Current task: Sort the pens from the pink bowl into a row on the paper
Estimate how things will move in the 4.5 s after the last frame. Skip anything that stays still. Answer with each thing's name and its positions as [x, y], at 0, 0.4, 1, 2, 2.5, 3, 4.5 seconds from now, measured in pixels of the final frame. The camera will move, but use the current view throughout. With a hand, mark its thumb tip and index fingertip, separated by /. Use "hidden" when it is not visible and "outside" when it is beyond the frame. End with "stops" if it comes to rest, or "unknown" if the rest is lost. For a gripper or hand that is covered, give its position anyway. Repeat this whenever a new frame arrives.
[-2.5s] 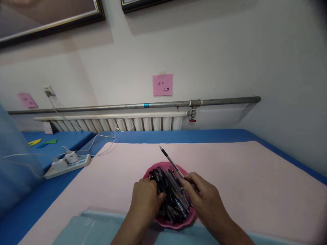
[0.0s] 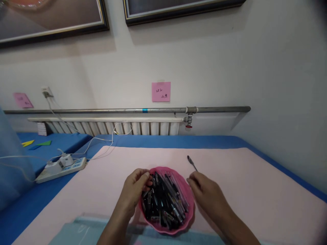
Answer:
black capped gel pen: hidden hidden [171, 176] [161, 186] [155, 191] [153, 191] [142, 171]
left hand: [150, 171]/[151, 173] [152, 182]/[155, 185] [161, 200]/[161, 202] [136, 162]/[132, 165] [137, 162]/[133, 165] [137, 162]/[135, 164] [142, 166]/[144, 163]
right hand: [190, 178]/[192, 186] [173, 191]/[170, 194] [176, 184]/[174, 184] unknown

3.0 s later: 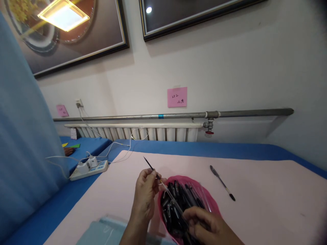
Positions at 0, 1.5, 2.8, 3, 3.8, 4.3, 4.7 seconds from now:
black capped gel pen: [175, 203] [162, 180] [204, 215] [203, 214] [201, 210] [195, 206] [174, 190]
left hand: [157, 169]/[154, 172] [162, 174]/[163, 171] [209, 234]/[209, 241] [208, 231]/[210, 239] [207, 220]/[204, 229] [201, 209]/[199, 217] [182, 192]/[181, 189]
right hand: [188, 225]/[181, 220] [213, 200]/[207, 202] [212, 189]/[210, 184] [211, 190]/[209, 184] [203, 196]/[206, 202] [201, 196]/[197, 198] [210, 203]/[205, 203]

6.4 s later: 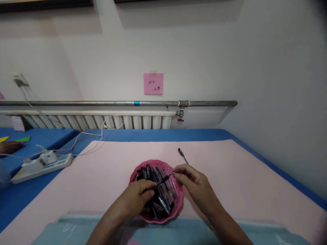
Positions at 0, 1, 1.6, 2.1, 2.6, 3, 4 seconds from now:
black capped gel pen: [156, 186] [158, 185] [159, 184] [159, 183] [159, 184] [159, 182] [161, 181]
left hand: [156, 193]/[164, 191] [160, 187]/[165, 188] [161, 188]/[164, 189] [161, 187]/[164, 188] stops
right hand: [175, 173]/[173, 172] [172, 170]/[173, 170] [171, 168]/[170, 173] stops

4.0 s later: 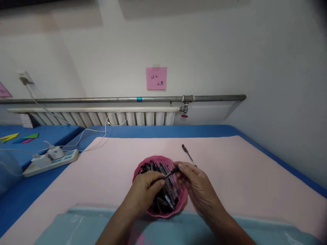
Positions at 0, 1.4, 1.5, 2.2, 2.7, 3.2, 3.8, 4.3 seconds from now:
black capped gel pen: [165, 177] [185, 166] [185, 167] [184, 168] [180, 169] [179, 171] [181, 168] [182, 168]
left hand: [164, 180]/[170, 181] [146, 193]/[149, 192] [145, 193]/[149, 191] [144, 191]/[148, 192] [162, 180]/[159, 176] [169, 185]/[164, 172] [166, 178]/[160, 171] [164, 170]/[158, 173]
right hand: [178, 163]/[174, 164] [184, 157]/[185, 160] [184, 157]/[185, 161] [185, 158]/[185, 161] [185, 160]/[183, 164] [183, 162]/[181, 165] [185, 162]/[184, 163] [186, 163]/[184, 163]

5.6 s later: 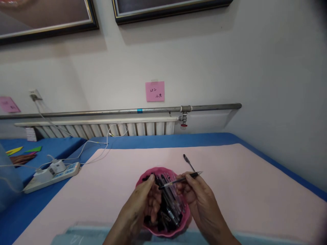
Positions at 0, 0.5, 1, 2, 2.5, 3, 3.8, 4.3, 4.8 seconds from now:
black capped gel pen: [180, 180] [179, 181] [179, 182] [132, 170] [149, 183] [167, 196] [157, 179] [179, 161] [196, 166]
left hand: [158, 175]/[162, 189] [160, 176]/[163, 192] [162, 180]/[164, 198] [138, 169]/[136, 171] [153, 177]/[152, 182] [173, 196]/[170, 198] [161, 178]/[160, 181] [162, 178]/[162, 177] [159, 177]/[159, 179]
right hand: [184, 174]/[183, 176] [183, 174]/[181, 177] [183, 174]/[181, 178] [172, 185]/[170, 188] [172, 212]/[160, 205] [185, 173]/[189, 169] [162, 201]/[163, 202] [180, 181]/[177, 180] [201, 172]/[201, 173]

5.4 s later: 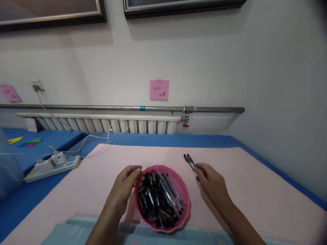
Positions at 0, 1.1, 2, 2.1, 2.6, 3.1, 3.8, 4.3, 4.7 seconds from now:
clear pen barrel: hidden hidden hidden hidden [169, 179] [167, 179] [160, 184] stops
thin black ink refill: hidden hidden hidden hidden [143, 173] [140, 200] [129, 167] stops
left hand: [143, 167]/[143, 168] [140, 177]/[143, 181] [154, 190]/[153, 191] [153, 189]/[153, 190] [146, 173]/[145, 180] [147, 181]/[150, 175] [122, 163]/[120, 161] stops
right hand: [196, 167]/[192, 168] [172, 198]/[168, 203] [174, 202]/[166, 200] [173, 202]/[165, 198] [178, 184]/[173, 184] [178, 183]/[173, 183] [172, 186]/[169, 188] stops

